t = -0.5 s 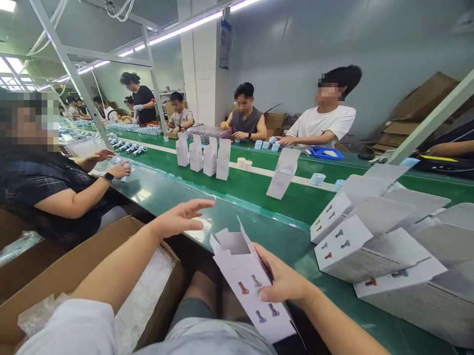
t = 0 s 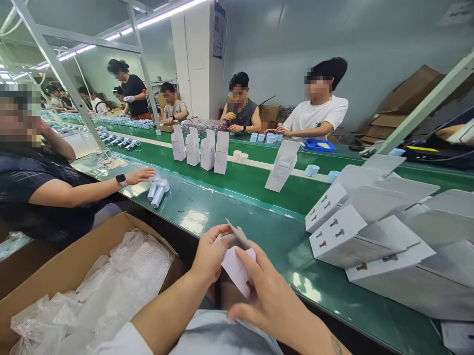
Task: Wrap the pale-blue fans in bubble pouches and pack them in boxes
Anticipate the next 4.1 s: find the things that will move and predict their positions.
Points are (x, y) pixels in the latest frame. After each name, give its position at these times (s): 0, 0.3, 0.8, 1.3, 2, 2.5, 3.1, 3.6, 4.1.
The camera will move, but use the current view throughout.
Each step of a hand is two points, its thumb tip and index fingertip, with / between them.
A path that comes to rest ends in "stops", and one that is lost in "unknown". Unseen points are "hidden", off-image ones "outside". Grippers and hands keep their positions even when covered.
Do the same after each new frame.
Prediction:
white printed product box: (238, 264) (245, 269) (250, 290) (250, 236) (241, 253) (261, 274) (256, 260) (261, 264) (269, 270)
left hand: (236, 238)/(232, 227) (217, 229)/(234, 230) (214, 213)/(226, 225) (235, 228)/(231, 222) (228, 227)/(225, 208) (245, 223)/(246, 217) (258, 255)/(254, 231) (259, 258)/(260, 228) (264, 253)/(264, 225)
right hand: (237, 290)/(241, 246) (254, 260)/(251, 238) (296, 326)/(253, 231) (244, 252)/(266, 218) (249, 270)/(240, 242) (249, 263)/(246, 229) (252, 281)/(262, 226) (256, 285)/(264, 230) (265, 293)/(280, 232)

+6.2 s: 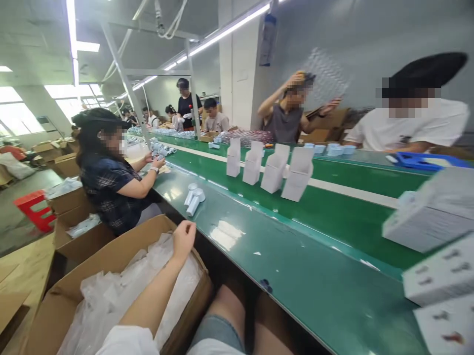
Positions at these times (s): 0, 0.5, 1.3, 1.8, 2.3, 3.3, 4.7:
pale-blue handheld fan: (196, 202) (199, 217) (191, 267) (185, 282) (181, 281) (199, 266) (350, 156)
clear bubble pouch: hidden hidden (163, 270) (179, 289) (175, 265) (207, 263) (345, 158)
left hand: (201, 221)/(204, 227) (202, 232)/(202, 239) (173, 260)/(174, 264) (185, 279)/(184, 287) (170, 266)/(174, 272) (195, 246)/(198, 251) (317, 142)/(327, 147)

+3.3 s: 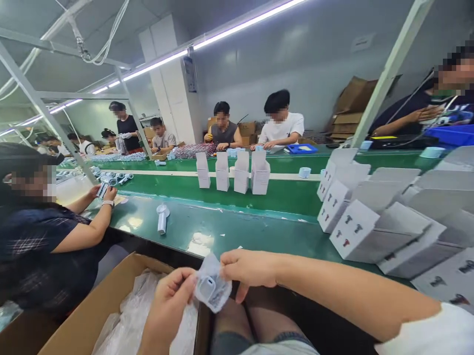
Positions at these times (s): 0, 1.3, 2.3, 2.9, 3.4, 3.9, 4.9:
pale-blue handheld fan: (210, 287) (272, 157) hidden hidden hidden hidden hidden
clear bubble pouch: (212, 282) (271, 157) (275, 150) (279, 160) (283, 170) hidden hidden
pale-blue handheld fan: (162, 218) (162, 218) (162, 218) (162, 218) (162, 218) (166, 224) (216, 283)
left hand: (194, 271)/(197, 275) (252, 149)/(259, 152) (285, 155)/(284, 160) (281, 162)/(288, 162) (272, 184)/(282, 181) (174, 225)/(174, 232) (146, 291)/(144, 291)
right hand: (222, 271)/(226, 267) (278, 162)/(270, 162) (274, 170)/(274, 162) (275, 173)/(279, 164) (280, 168)/(280, 162) (221, 191)/(221, 195) (199, 269)/(201, 277)

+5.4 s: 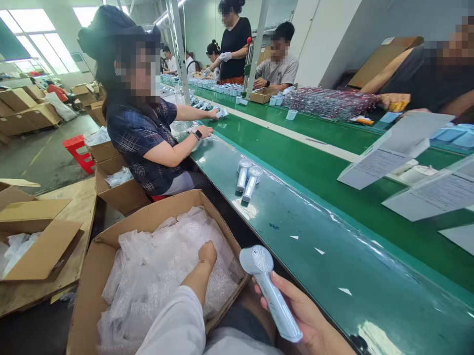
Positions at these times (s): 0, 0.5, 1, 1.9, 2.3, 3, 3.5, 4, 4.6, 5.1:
pale-blue handheld fan: (270, 290) (269, 290) (246, 292) (289, 334) (297, 333) (305, 347) outside outside outside outside
clear bubble pouch: hidden (212, 268) (221, 268) (231, 268) (248, 281) (251, 272) (283, 277) (292, 276) outside outside
left hand: (218, 248)/(214, 246) (216, 251)/(211, 248) (232, 277)/(219, 272) (231, 280)/(238, 277) (254, 285)/(247, 286) (260, 282)/(260, 288) (277, 307)/(278, 315) (294, 324)/(314, 328) (335, 327)/(304, 297) outside/(425, 245)
right hand: (266, 273)/(261, 274) (263, 276)/(258, 279) (243, 282)/(233, 273) (281, 313)/(268, 296) (292, 308)/(270, 305) (295, 318)/(283, 287) (302, 337)/(301, 302) (309, 351)/(306, 310) outside outside

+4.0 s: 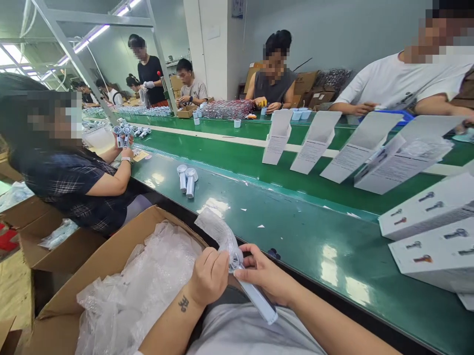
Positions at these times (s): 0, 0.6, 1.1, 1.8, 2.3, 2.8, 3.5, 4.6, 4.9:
pale-blue handheld fan: (250, 284) (247, 279) (282, 236) (288, 177) (276, 188) (255, 199) (338, 149) (361, 93) (342, 113)
clear bubble pouch: (219, 234) (247, 265) (279, 233) (288, 177) (277, 187) (255, 197) (337, 150) (361, 93) (342, 113)
pair of open white boxes: (296, 141) (296, 141) (296, 141) (294, 146) (292, 146) (234, 165) stops
white printed product box: (357, 150) (357, 150) (357, 150) (357, 150) (357, 150) (357, 150) (400, 142) (302, 151) (299, 155)
left hand: (224, 262)/(230, 255) (235, 246)/(225, 242) (273, 182)/(252, 182) (280, 153)/(275, 162) (262, 166)/(259, 173) (238, 171)/(233, 176) (324, 107)/(308, 120) (351, 79)/(342, 79) (330, 111)/(331, 111)
right hand: (235, 272)/(238, 252) (258, 270)/(260, 265) (296, 212)/(286, 210) (304, 133)/(313, 122) (296, 131)/(302, 128) (238, 153)/(241, 153) (373, 146)/(396, 135) (310, 152)/(329, 134) (311, 151)/(327, 131)

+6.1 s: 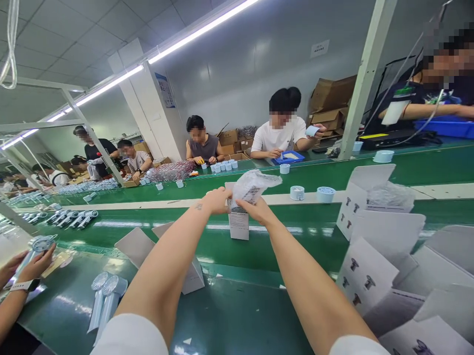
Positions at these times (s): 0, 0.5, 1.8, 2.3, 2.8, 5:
pale-blue handheld fan: (248, 192) (231, 196) hidden hidden hidden hidden
clear bubble pouch: (252, 185) (229, 189) hidden hidden hidden (265, 218)
white printed product box: (238, 219) (239, 221) (228, 261) stops
pale-blue handheld fan: (110, 304) (110, 304) (110, 304) (116, 305) outside hidden
left hand: (227, 214)/(230, 202) (232, 219)/(231, 208) outside outside outside unknown
right hand: (238, 201)/(237, 197) (233, 215)/(237, 205) unknown

